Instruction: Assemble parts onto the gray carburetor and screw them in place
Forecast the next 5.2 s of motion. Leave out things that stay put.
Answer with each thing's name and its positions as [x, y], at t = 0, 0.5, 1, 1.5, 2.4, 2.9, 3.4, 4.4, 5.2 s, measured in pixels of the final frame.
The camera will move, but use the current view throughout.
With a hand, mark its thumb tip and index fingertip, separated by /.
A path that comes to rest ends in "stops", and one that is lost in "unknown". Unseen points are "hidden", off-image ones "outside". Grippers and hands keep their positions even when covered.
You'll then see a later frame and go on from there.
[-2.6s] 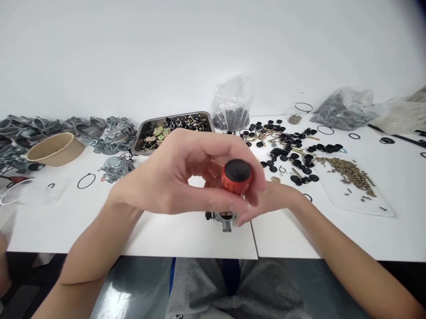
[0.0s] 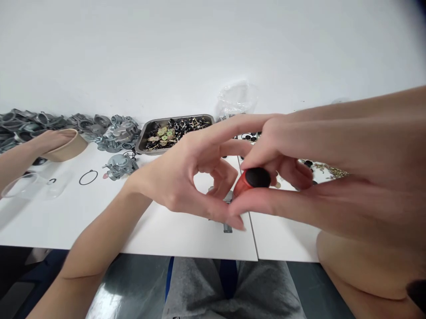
red-handled screwdriver: [248, 183] [247, 181] [256, 177] [250, 176] [245, 181] [253, 192] [246, 185] [248, 198] [248, 200]
gray carburetor: [228, 222] [228, 222] [228, 222] [228, 222] [228, 222] [227, 219] [226, 212] [222, 217] [224, 218]
left hand: [242, 219]/[295, 131] [246, 214]/[283, 166] [255, 208]/[281, 164] [255, 227]/[276, 172] [254, 221]/[287, 169] [288, 246]/[284, 214] [248, 219]/[292, 204] [259, 229]/[269, 201] [269, 243]/[267, 208]

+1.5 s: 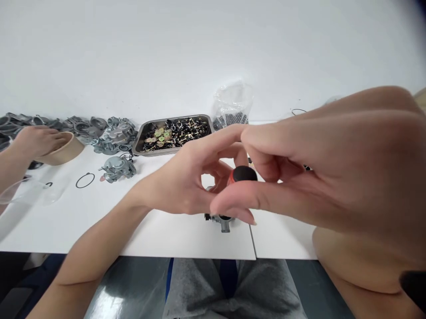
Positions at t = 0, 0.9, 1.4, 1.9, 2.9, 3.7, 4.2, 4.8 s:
red-handled screwdriver: [241, 177] [236, 182] [244, 191] [234, 183] [236, 198] [236, 199] [244, 186] [249, 206]
left hand: [249, 227]/[268, 172] [247, 221]/[277, 169] [279, 246]/[276, 214] [241, 219]/[283, 204] [252, 230]/[261, 201] [260, 244]/[260, 208] [268, 229]/[259, 194] [276, 248]/[270, 213]
right hand: [224, 203]/[245, 186] [234, 181]/[248, 183] [223, 232]/[230, 185] [221, 225]/[224, 190] stops

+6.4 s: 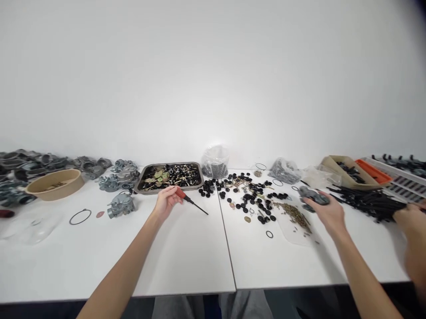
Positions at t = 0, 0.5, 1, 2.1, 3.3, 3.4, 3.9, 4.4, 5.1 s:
red-handled screwdriver: [188, 199] [193, 199] [197, 202] stops
gray carburetor: [122, 205] [122, 205] [122, 205] [196, 237] [213, 240] [213, 240] [213, 240] [213, 240] [209, 238]
brass shaft with black lever: hidden hidden hidden hidden [246, 207] [237, 205] [225, 205] [222, 202] [181, 234]
left hand: [180, 188]/[182, 188] [188, 199]/[186, 194] [168, 192]/[171, 186] [207, 236]/[198, 227] [229, 204]/[226, 208] [233, 202]/[229, 205] [232, 203]/[232, 206] [228, 208]/[222, 202] [182, 236]/[181, 231]

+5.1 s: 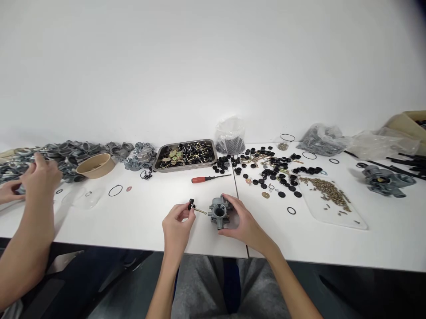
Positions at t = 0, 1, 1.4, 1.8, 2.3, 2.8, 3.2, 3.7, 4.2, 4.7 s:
brass shaft with black lever: [194, 207] [207, 214] stops
left hand: [193, 209]/[193, 205] [206, 215]/[211, 224] [204, 219]/[208, 216] [207, 226]/[209, 213] [199, 184]/[197, 175] [197, 177]/[197, 177] [195, 177]/[196, 177] [200, 183]/[197, 180] stops
right hand: [219, 230]/[222, 194] [219, 232]/[221, 196] [219, 234]/[221, 197] [218, 235]/[222, 197] [306, 205]/[302, 202] unknown

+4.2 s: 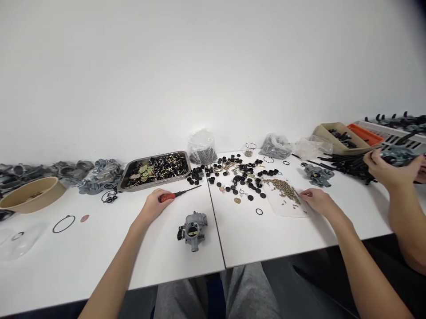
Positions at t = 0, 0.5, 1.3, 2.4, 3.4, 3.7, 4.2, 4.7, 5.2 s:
right hand: [300, 194]/[301, 197] [303, 196]/[302, 199] [211, 180]/[210, 175] [218, 187]/[218, 192] [189, 182]/[192, 178] [190, 181]/[191, 178] [196, 180]/[191, 184] [188, 186]/[186, 188] [182, 188]/[182, 188]

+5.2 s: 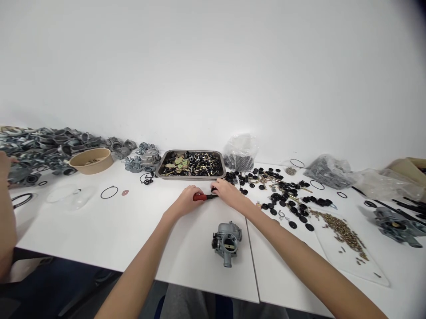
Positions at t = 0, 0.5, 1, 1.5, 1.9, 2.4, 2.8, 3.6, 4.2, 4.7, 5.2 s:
red-handled screwdriver: [206, 197] [209, 197] [209, 196] [210, 195] [210, 195] [210, 197] [210, 197] [209, 194] [209, 186] stops
small brass screw: hidden hidden hidden hidden hidden hidden hidden [292, 201] [238, 197] stops
left hand: [202, 200]/[204, 198] [202, 200]/[204, 199] [202, 200]/[204, 198] [204, 198]/[204, 196] [208, 196]/[204, 194] [208, 199]/[205, 197] [209, 198]/[205, 197] [207, 196]/[204, 193] [203, 178]/[200, 183] stops
right hand: [214, 190]/[213, 191] [222, 184]/[219, 184] [241, 144]/[239, 141] [312, 206]/[308, 202] [362, 240]/[358, 241] [325, 226]/[326, 230] [323, 222]/[326, 228] [295, 206]/[291, 202] [239, 197]/[237, 191] stops

